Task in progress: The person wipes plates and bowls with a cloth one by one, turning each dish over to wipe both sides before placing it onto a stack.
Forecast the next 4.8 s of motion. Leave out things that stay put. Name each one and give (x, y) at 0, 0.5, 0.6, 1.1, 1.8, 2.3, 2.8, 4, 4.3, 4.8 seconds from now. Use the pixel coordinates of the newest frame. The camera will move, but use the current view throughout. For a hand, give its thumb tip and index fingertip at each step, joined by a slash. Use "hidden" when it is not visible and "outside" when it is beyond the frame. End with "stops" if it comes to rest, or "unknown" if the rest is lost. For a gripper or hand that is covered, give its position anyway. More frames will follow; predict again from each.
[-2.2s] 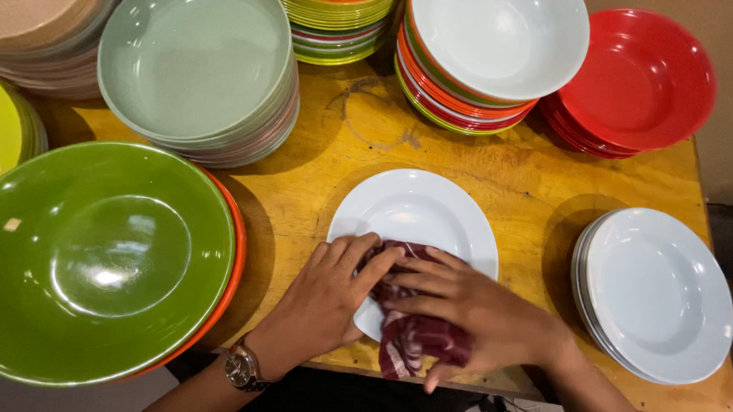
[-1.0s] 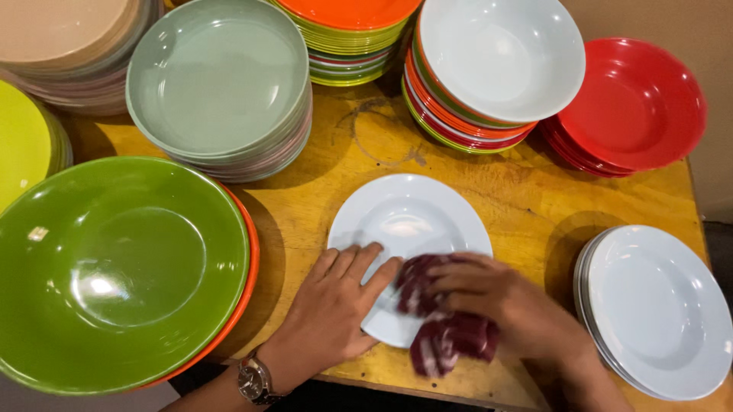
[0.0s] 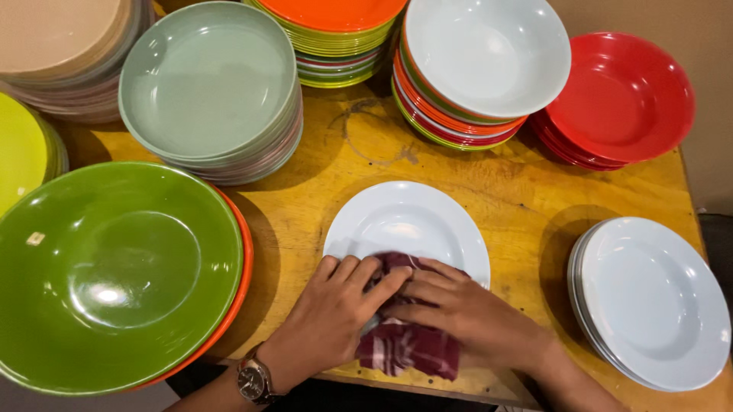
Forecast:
white plate: (407, 264) (404, 246) (403, 252) (410, 260) (426, 271) (402, 267) (411, 287) (401, 277) (396, 278) (403, 277)
maroon striped cloth: (410, 318) (402, 292) (399, 317) (413, 277) (431, 314) (421, 310) (424, 316) (426, 327) (431, 284) (449, 303)
left hand: (369, 320)/(402, 263) (392, 341)/(422, 264) (378, 311)/(419, 267) (383, 353)/(422, 281) (377, 346)/(406, 264) (371, 354)/(409, 273) (399, 390)/(417, 306) (400, 380)/(404, 283) (389, 376)/(405, 293) (395, 379)/(395, 285)
right hand: (422, 358)/(393, 314) (412, 377)/(390, 278) (410, 340)/(383, 304) (416, 305)/(400, 260) (438, 346)/(415, 318) (428, 351)/(402, 322) (417, 373)/(391, 312) (426, 359)/(418, 325) (419, 321)/(406, 272) (458, 330)/(439, 291)

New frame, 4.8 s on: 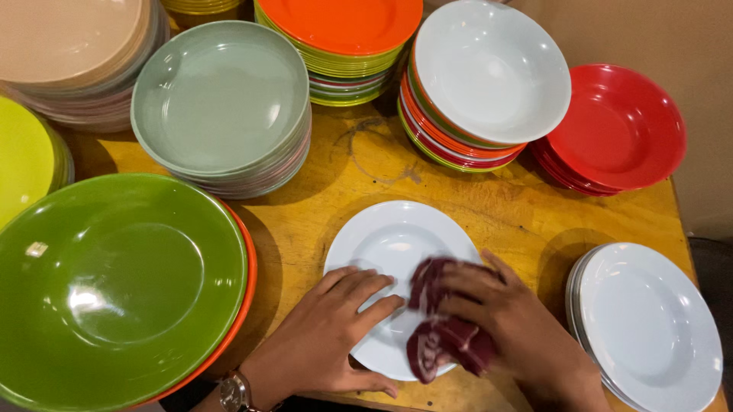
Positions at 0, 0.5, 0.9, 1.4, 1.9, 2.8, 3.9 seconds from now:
white plate: (404, 291) (401, 294) (397, 280) (396, 276) (396, 279) (396, 281) (413, 292)
maroon striped cloth: (449, 317) (432, 352) (456, 309) (436, 337) (441, 340) (413, 351) (427, 343)
left hand: (397, 394)/(397, 299) (396, 400)/(395, 293) (400, 379)/(397, 297) (391, 379)/(386, 283) (390, 381)/(381, 275) (392, 382)/(393, 270) (361, 335)/(402, 299)
right hand: (457, 344)/(439, 305) (437, 387)/(409, 359) (461, 337)/(434, 298) (444, 358)/(419, 333) (453, 361)/(413, 333) (422, 375)/(381, 336) (442, 379)/(399, 349)

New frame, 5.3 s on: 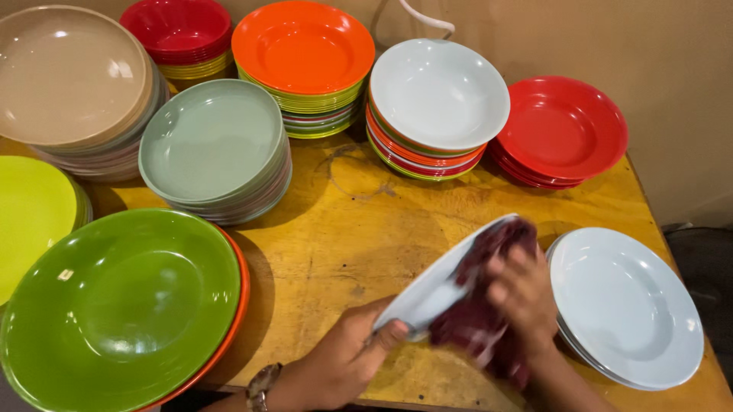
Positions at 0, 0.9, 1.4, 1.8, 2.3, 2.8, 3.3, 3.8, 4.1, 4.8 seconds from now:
white plate: (444, 278) (377, 257) (394, 309) (380, 284) (387, 280) (388, 297) (375, 295) (385, 318) (387, 295) (391, 301)
maroon striped cloth: (490, 300) (457, 280) (478, 295) (439, 328) (439, 320) (456, 288) (446, 319) (456, 329) (448, 330) (454, 327)
left hand: (405, 326)/(422, 307) (343, 321)/(303, 241) (376, 346)/(396, 334) (367, 321)/(385, 291) (362, 328)/(393, 293) (368, 330)/(378, 297) (374, 337)/(387, 324) (359, 334)/(371, 308) (379, 334)/(396, 319) (374, 339)/(393, 322)
right hand: (474, 293)/(488, 281) (454, 278)/(437, 256) (471, 289)/(464, 271) (425, 336)/(414, 327) (432, 333)/(414, 312) (459, 287)/(446, 266) (460, 319)/(446, 305) (449, 343)/(440, 317) (452, 365)/(433, 337) (458, 344)/(437, 322)

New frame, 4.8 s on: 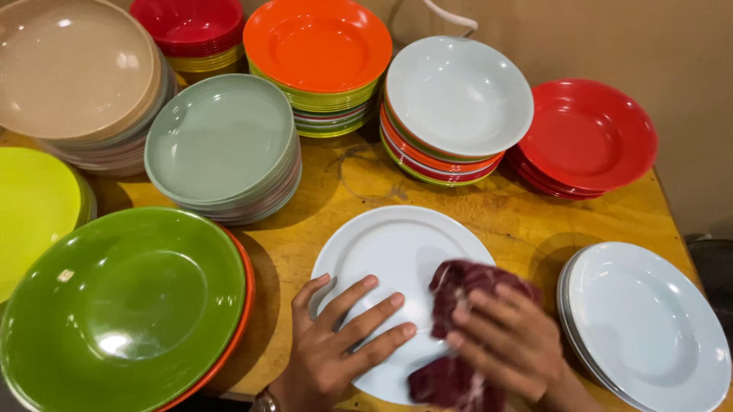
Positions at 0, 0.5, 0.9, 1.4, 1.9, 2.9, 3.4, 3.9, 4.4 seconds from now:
white plate: (405, 306) (413, 299) (434, 335) (429, 343) (418, 322) (436, 344) (435, 345) (414, 316) (416, 298)
maroon striped cloth: (471, 334) (470, 332) (502, 307) (509, 326) (485, 338) (506, 311) (515, 326) (483, 328) (496, 307)
left hand: (388, 345)/(407, 328) (377, 331)/(407, 304) (393, 367)/(411, 337) (388, 391)/(407, 367) (391, 369)/(412, 346) (382, 409)/(397, 339) (388, 407)/(405, 357) (396, 359)/(414, 341) (397, 346)/(401, 314)
right hand: (475, 352)/(453, 329) (459, 367)/(434, 348) (502, 310)/(488, 278) (510, 325)/(494, 299) (498, 376)/(477, 359) (504, 328)/(498, 291) (514, 332)/(497, 304) (468, 373)/(443, 351) (470, 349)/(445, 318)

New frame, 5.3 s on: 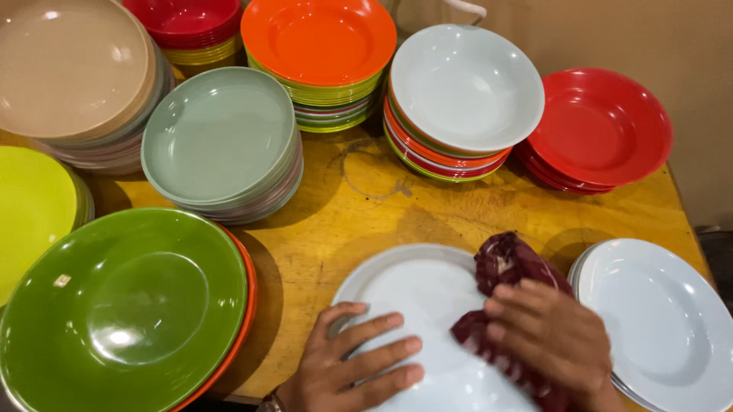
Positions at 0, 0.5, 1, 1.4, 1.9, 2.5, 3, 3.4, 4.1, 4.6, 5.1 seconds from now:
white plate: (439, 346) (431, 311) (432, 317) (460, 347) (446, 297) (403, 298) (402, 304) (401, 308) (398, 297) (402, 292) (405, 297)
maroon striped cloth: (518, 318) (517, 321) (517, 302) (531, 294) (561, 287) (573, 251) (562, 261) (430, 300) (409, 277) (417, 312) (407, 328)
left hand: (399, 384)/(415, 371) (388, 346)/(417, 330) (413, 364)/(412, 328) (403, 388)/(418, 370) (381, 314)/(380, 279) (353, 301)/(351, 266) (346, 304)/(323, 252) (340, 311)/(340, 265) (413, 402)/(401, 297) (408, 395)/(402, 294) (403, 398)/(394, 292)
right hand: (506, 349)/(492, 315) (484, 375)/(460, 332) (503, 334)/(481, 299) (516, 314)/(514, 277) (539, 283)/(538, 270) (661, 237)/(626, 213) (673, 242)/(608, 209) (424, 339)/(413, 288) (396, 321)/(387, 246) (430, 357)/(397, 315) (426, 380)/(385, 331)

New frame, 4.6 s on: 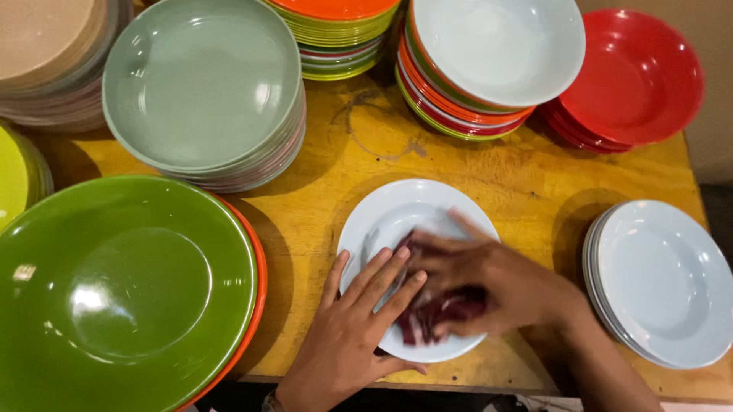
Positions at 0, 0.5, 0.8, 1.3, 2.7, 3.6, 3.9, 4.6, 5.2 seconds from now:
maroon striped cloth: (435, 291) (422, 306) (419, 238) (397, 274) (438, 278) (448, 260) (430, 281) (422, 253) (402, 245)
right hand: (449, 336)/(416, 295) (442, 358)/(401, 311) (419, 288)/(395, 231) (408, 318)/(384, 274) (444, 320)/(416, 278) (455, 304)/(435, 269) (443, 325)/(416, 289) (437, 298)/(413, 261) (413, 295)/(385, 243)

